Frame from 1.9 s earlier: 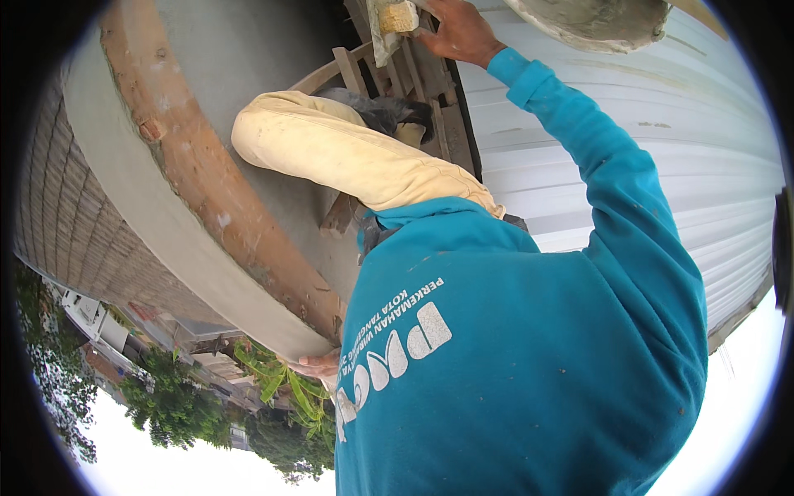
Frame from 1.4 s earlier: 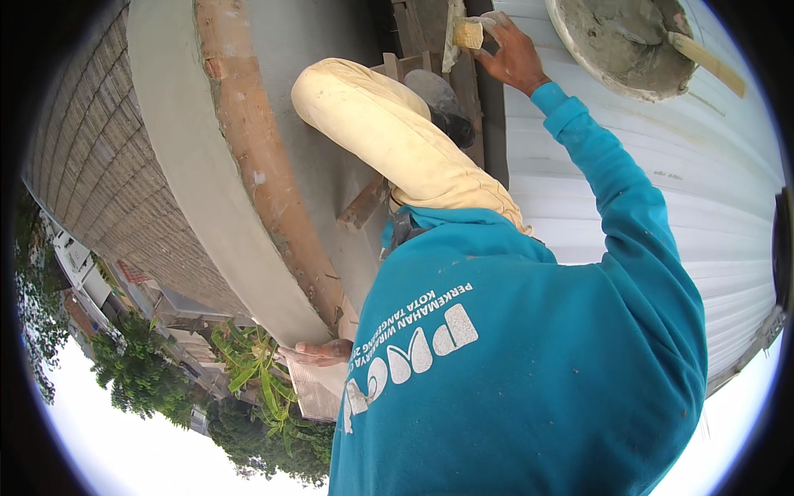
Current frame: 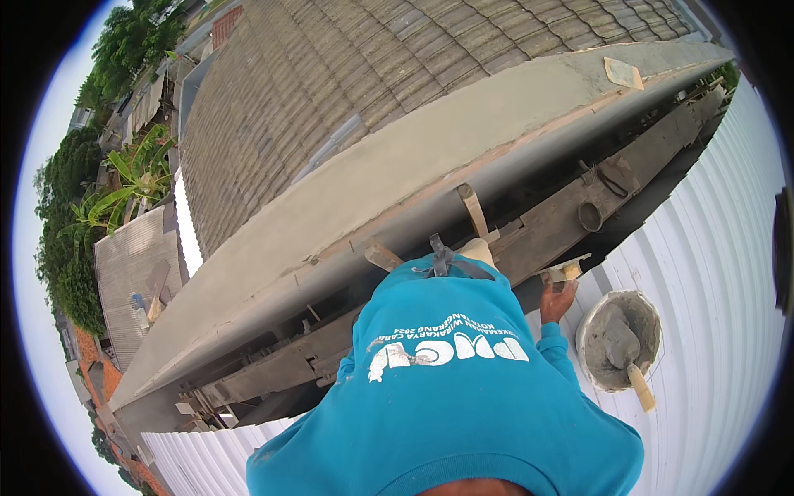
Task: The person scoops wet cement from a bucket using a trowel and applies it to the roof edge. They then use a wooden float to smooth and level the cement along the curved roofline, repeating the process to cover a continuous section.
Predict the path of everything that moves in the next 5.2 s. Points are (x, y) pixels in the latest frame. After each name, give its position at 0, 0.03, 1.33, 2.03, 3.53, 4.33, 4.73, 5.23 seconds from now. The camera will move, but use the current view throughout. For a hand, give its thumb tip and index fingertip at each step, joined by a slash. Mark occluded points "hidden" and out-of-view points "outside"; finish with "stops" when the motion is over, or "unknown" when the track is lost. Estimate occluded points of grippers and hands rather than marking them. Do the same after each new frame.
plastering float with wooden handle: (564, 269) (566, 267) (616, 108) (563, 78) (448, 112) (506, 86) (449, 130) (544, 89)
left hand: (325, 321)/(337, 319) (323, 320)/(335, 317) (324, 256)/(320, 248) (324, 263)/(322, 255) stops
right hand: (549, 275)/(566, 268) (550, 274)/(566, 267) (624, 111)/(614, 103) (565, 77)/(577, 74) (466, 121)/(477, 98) (518, 93)/(530, 74) (459, 140)/(470, 121) (532, 93)/(547, 89)

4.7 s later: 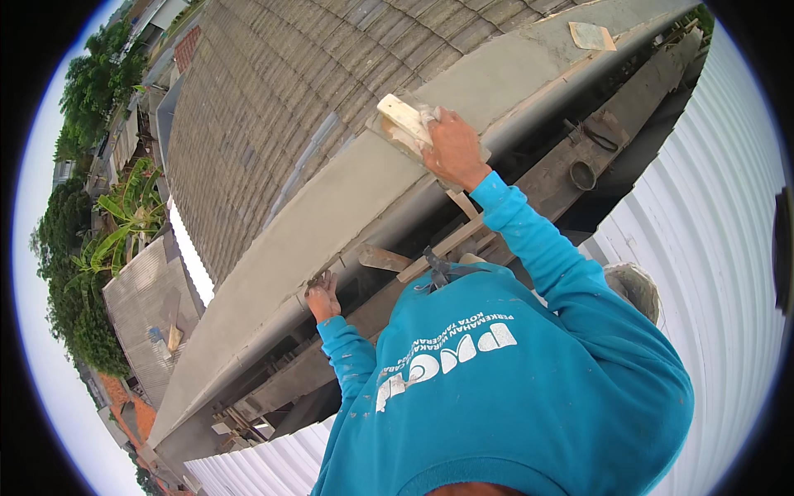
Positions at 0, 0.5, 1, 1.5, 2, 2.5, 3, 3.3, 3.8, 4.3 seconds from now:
plastering float with wooden handle: (414, 135) (507, 73) (334, 186) (551, 51) (344, 190) (476, 90) (334, 201) (489, 78) (342, 196) (465, 101)
right hand: (426, 144)/(434, 122) (495, 80)/(511, 73) (357, 199)/(354, 172) (546, 52)/(561, 48) (356, 205)/(355, 177) (468, 95)/(482, 78) (354, 213)/(350, 185) (492, 81)/(504, 65) (356, 205)/(351, 173) (475, 104)/(483, 78)

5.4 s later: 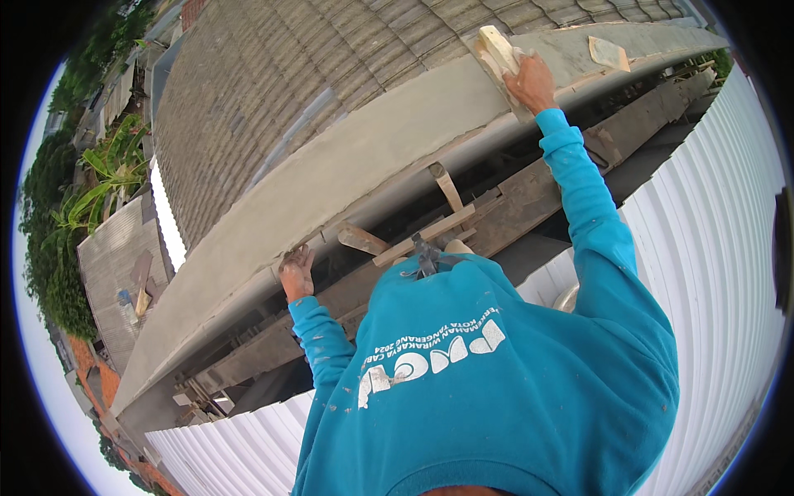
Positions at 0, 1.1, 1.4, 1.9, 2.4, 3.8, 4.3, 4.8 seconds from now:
plastering float with wooden handle: (504, 68) (507, 79) (291, 201) (300, 126) (294, 151) (155, 325) (168, 320) (175, 315)
left hand: (296, 258)/(296, 248) (307, 250)/(305, 243) (311, 244)/(306, 238) (316, 224)/(312, 220) (316, 228)/(319, 226) (324, 222)/(327, 223) (331, 222)/(320, 223) (332, 224)/(315, 229)
right hand: (504, 71)/(517, 61) (492, 75)/(511, 67) (294, 206)/(297, 183) (287, 126)/(291, 112) (290, 163)/(278, 133) (160, 332)/(148, 329) (159, 330)/(152, 330) (163, 337)/(158, 329)

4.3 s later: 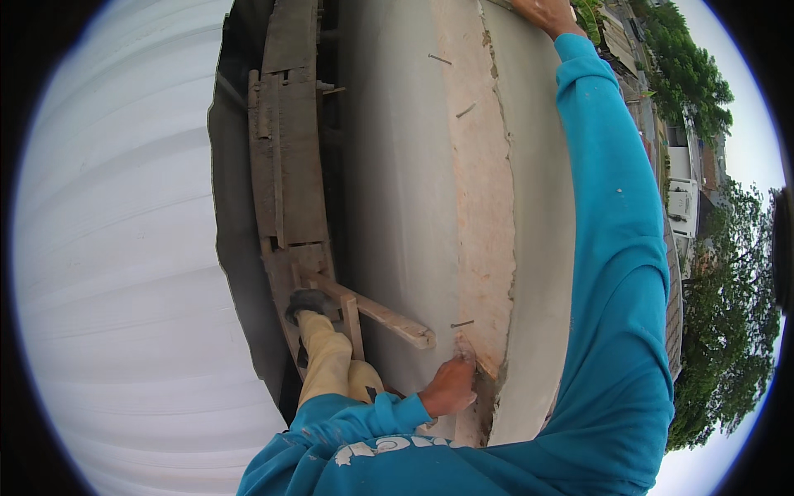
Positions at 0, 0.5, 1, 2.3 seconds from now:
plastering float with wooden handle: (506, 4) (518, 39) (530, 90) (568, 9)
left hand: (464, 392)/(464, 360) (461, 391)/(461, 350) (463, 373)/(457, 360) (472, 310)/(466, 274)
right hand: outside outside (515, 87)/(544, 65) outside/(579, 15)

